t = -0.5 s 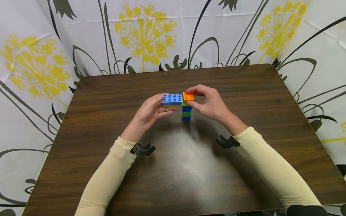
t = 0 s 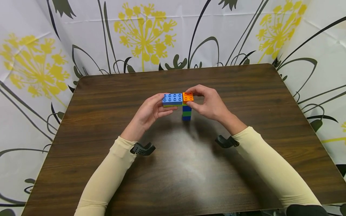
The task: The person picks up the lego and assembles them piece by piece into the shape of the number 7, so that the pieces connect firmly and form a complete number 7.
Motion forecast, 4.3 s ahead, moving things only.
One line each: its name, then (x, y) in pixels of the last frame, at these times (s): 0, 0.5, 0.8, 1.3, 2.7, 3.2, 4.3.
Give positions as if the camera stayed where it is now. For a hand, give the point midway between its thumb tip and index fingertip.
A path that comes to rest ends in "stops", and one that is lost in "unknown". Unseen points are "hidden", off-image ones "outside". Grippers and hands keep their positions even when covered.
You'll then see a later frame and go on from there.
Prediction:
blue and green 7-shaped lego assembly: (182, 104) (182, 104) (182, 104) (182, 105) (183, 104) (183, 105) (186, 111)
left hand: (161, 95) (161, 96) (161, 95) (161, 96) (161, 95) (158, 96) (157, 108)

